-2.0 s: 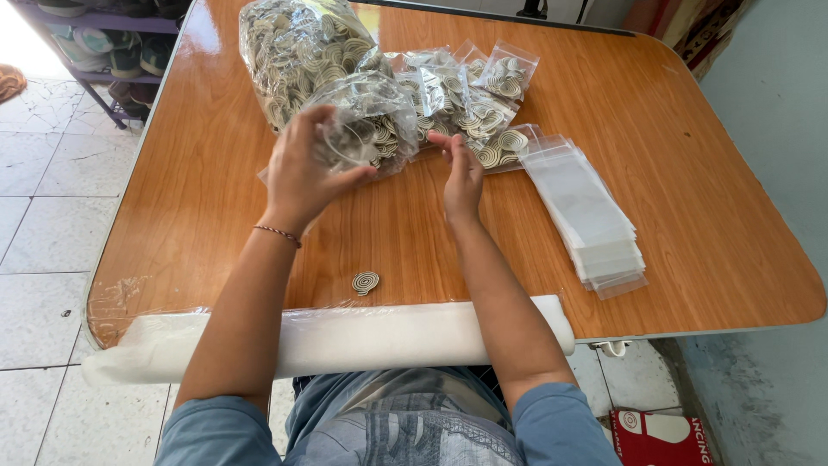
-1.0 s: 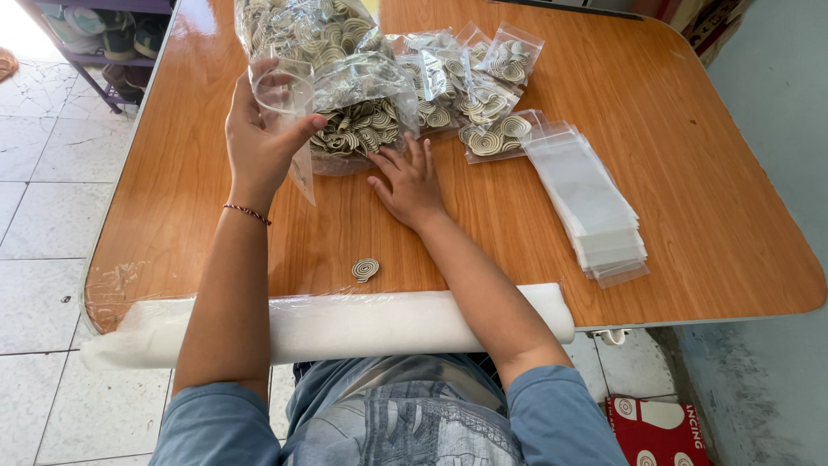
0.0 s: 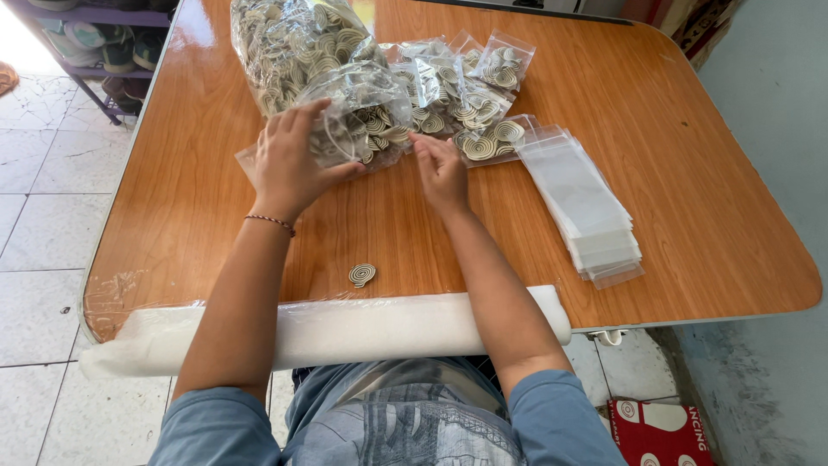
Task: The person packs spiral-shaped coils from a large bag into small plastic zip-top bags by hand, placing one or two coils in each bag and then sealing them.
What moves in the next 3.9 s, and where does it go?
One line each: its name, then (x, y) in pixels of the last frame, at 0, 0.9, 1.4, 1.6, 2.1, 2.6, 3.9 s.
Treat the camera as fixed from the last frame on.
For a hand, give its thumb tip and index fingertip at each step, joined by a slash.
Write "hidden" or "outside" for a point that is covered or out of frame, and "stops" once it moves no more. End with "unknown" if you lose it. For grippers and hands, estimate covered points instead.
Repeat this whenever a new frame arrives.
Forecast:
small clear zip-top bag: (300, 145) (293, 154) (312, 136) (279, 139) (282, 142) (301, 149) (316, 172)
striped spiral coil: hidden (267, 182) hidden hidden hidden hidden (311, 220)
striped spiral coil: (400, 135) (366, 153) hidden hidden hidden hidden (322, 209)
left hand: (361, 169)/(328, 102) (363, 181)/(337, 106) (361, 154)/(313, 91) (310, 122)/(275, 73) (305, 127)/(279, 77) (331, 135)/(302, 79) (296, 131)/(340, 115)
right hand: (419, 147)/(407, 138) (387, 160)/(375, 151) (420, 145)/(408, 140) (402, 159)/(399, 145) (369, 156)/(384, 134) (347, 132)/(371, 115) (406, 132)/(409, 127)

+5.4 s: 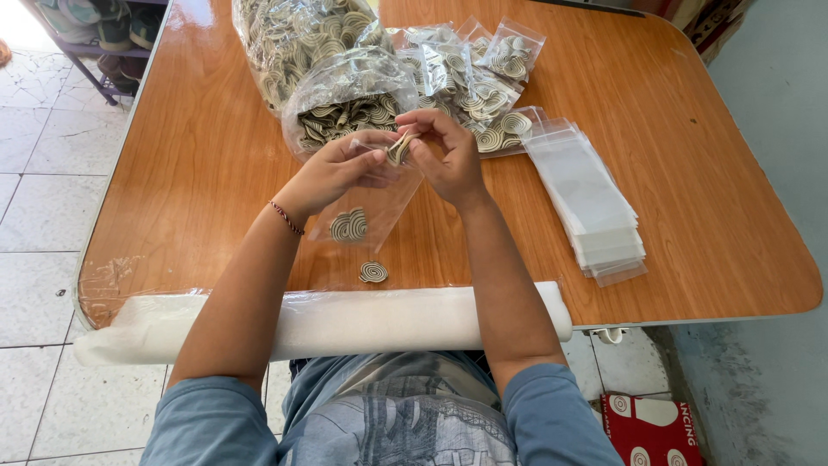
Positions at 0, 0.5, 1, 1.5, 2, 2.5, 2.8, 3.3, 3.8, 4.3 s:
small clear zip-top bag: (366, 194) (369, 173) (366, 168) (368, 161) (394, 139) (394, 143) (391, 137) (391, 126) (393, 130) (393, 135)
striped spiral coil: (342, 228) (341, 211) (332, 199) (342, 179) (350, 162) (358, 172) (353, 162) (348, 150) (350, 154) (352, 159)
striped spiral coil: (356, 223) (356, 206) (348, 195) (345, 184) (370, 158) (378, 170) (375, 160) (370, 147) (373, 148) (375, 155)
striped spiral coil: (400, 149) (399, 126) (394, 131) (398, 134) (435, 115) (428, 117) (428, 124) (428, 115) (428, 118) (416, 132)
left hand: (384, 155)/(398, 142) (383, 139)/(388, 118) (380, 137)/(383, 112) (382, 135)/(385, 126) (377, 179)/(377, 148) (381, 202)/(379, 128) (370, 183)/(372, 127) (363, 166)/(365, 133) (364, 170)/(362, 143) (377, 181)/(366, 151)
right hand: (410, 141)/(398, 122) (406, 127)/(411, 97) (409, 122)/(406, 119) (389, 147)/(396, 121) (429, 122)/(450, 101) (442, 111)/(442, 110) (451, 105)/(440, 119) (449, 109)/(447, 96) (446, 114)/(457, 109) (428, 128)/(435, 115)

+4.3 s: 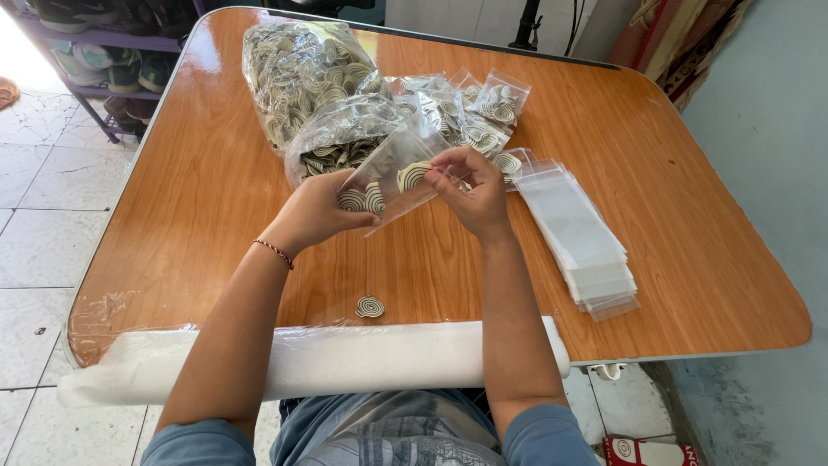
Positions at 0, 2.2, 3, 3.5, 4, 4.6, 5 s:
small clear zip-top bag: (392, 179) (423, 190) (411, 190) (406, 180) (381, 143) (382, 136) (387, 138)
striped spiral coil: (352, 201) (396, 206) (384, 215) (380, 211) (376, 197) (374, 190) (371, 187)
striped spiral coil: (374, 197) (415, 202) (402, 209) (398, 204) (387, 173) (384, 165) (387, 166)
striped spiral coil: (414, 176) (436, 183) (417, 191) (411, 184) (395, 147) (393, 139) (398, 146)
left hand: (376, 221)/(365, 193) (556, 461)/(574, 405) (397, 203)/(397, 185) (392, 197)/(392, 183) (391, 188)/(373, 138) (380, 175)/(378, 137) (373, 166)/(380, 145)
right hand: (425, 172)/(432, 160) (423, 163)/(431, 155) (411, 169)/(419, 162) (412, 165)/(411, 159) (405, 177)/(402, 161) (399, 182)/(394, 173) (388, 191)/(391, 183)

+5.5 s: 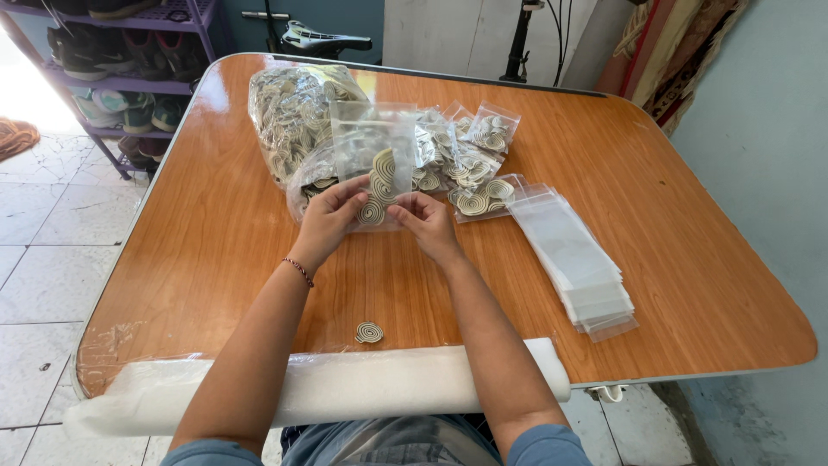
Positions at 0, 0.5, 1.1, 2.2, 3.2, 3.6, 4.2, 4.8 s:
small clear zip-top bag: (373, 168) (376, 170) (384, 172) (372, 168) (404, 215) (401, 205) (399, 203) (402, 210)
striped spiral coil: (380, 188) (385, 184) (385, 183) (377, 179) (388, 217) (385, 208) (387, 206) (388, 215)
striped spiral coil: (384, 164) (388, 163) (392, 163) (381, 155) (409, 217) (404, 205) stops
left hand: (368, 197)/(370, 177) (372, 202)/(374, 177) (377, 207)/(378, 180) (378, 211)/(378, 178) (389, 240)/(384, 211) (383, 233)/(381, 201) (380, 238)/(388, 183) (384, 240)/(397, 203)
right hand: (389, 208)/(390, 205) (400, 198)/(399, 197) (399, 198)/(399, 196) (386, 211)/(386, 205) (409, 196)/(405, 191) (413, 191)/(411, 185) (412, 190)/(412, 181) (404, 200)/(407, 192)

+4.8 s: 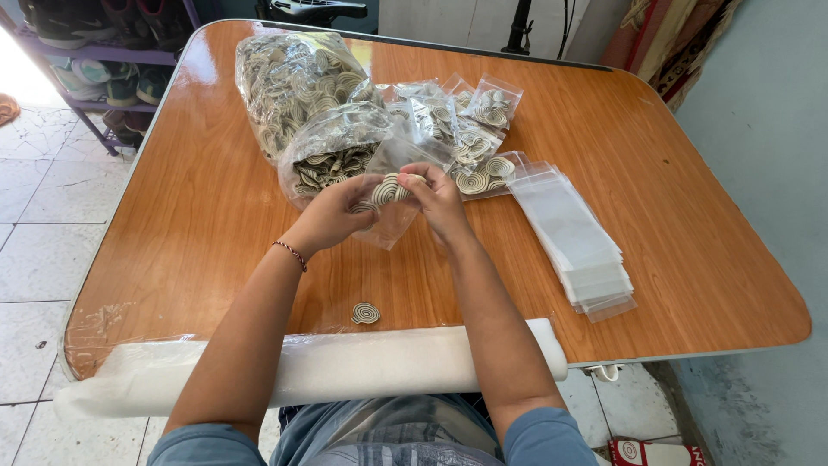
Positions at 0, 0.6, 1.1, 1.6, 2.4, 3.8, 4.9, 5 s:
small clear zip-top bag: (399, 188) (399, 187) (397, 180) (390, 175) (396, 162) (402, 157) stops
striped spiral coil: (384, 193) (385, 191) (384, 190) (378, 185) (384, 180) (390, 170) (386, 174) (385, 176)
striped spiral coil: (401, 186) (404, 190) (401, 189) (397, 188) (400, 191) (401, 186) (398, 168) (398, 170)
left hand: (380, 220)/(393, 180) (378, 215)/(390, 178) (385, 209)/(388, 178) (386, 202)/(383, 179) (385, 199)/(386, 171) (383, 206)/(377, 173) (370, 177)/(380, 160) (371, 181)/(382, 163)
right hand: (401, 177)/(404, 168) (409, 173)/(413, 164) (407, 173)/(405, 168) (404, 170)/(401, 166) (387, 193)/(391, 180) (420, 165)/(417, 148) (391, 176)/(402, 160) (386, 181)/(398, 165)

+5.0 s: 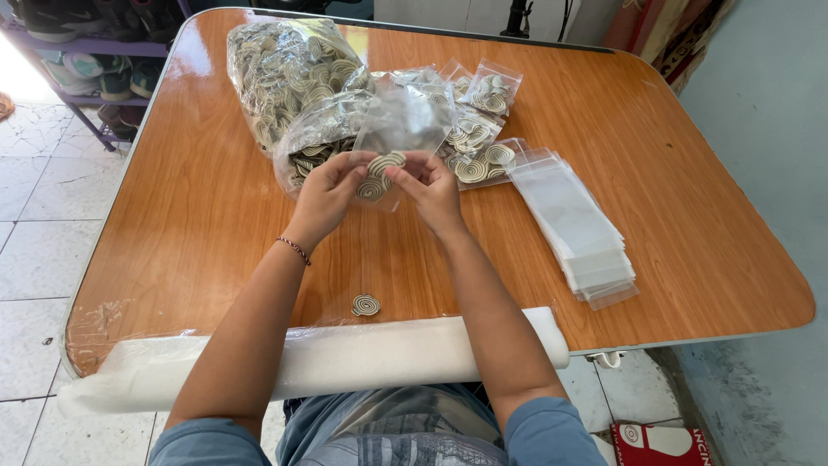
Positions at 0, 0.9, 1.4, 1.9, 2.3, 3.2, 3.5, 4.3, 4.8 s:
small clear zip-top bag: (397, 145) (364, 156) (292, 155) (291, 163) (292, 168) (295, 177) (307, 181) (324, 186) (316, 166)
striped spiral coil: hidden hidden hidden hidden hidden (374, 163) (387, 157) (362, 173) (322, 178)
left hand: (367, 172)/(378, 153) (387, 176)/(324, 117) (322, 139)/(258, 103) (304, 133)/(286, 116) (305, 136)/(292, 127) (320, 153)/(290, 122) (343, 190)/(311, 132) (370, 215)/(357, 148) (324, 136)/(270, 121)
right hand: (383, 171)/(395, 154) (387, 175)/(371, 151) (391, 174)/(376, 147) (371, 202)/(367, 181) (356, 200)/(366, 179) (400, 172)/(388, 169) (405, 166)/(402, 161) (391, 184)/(379, 181) (352, 218)/(348, 178)

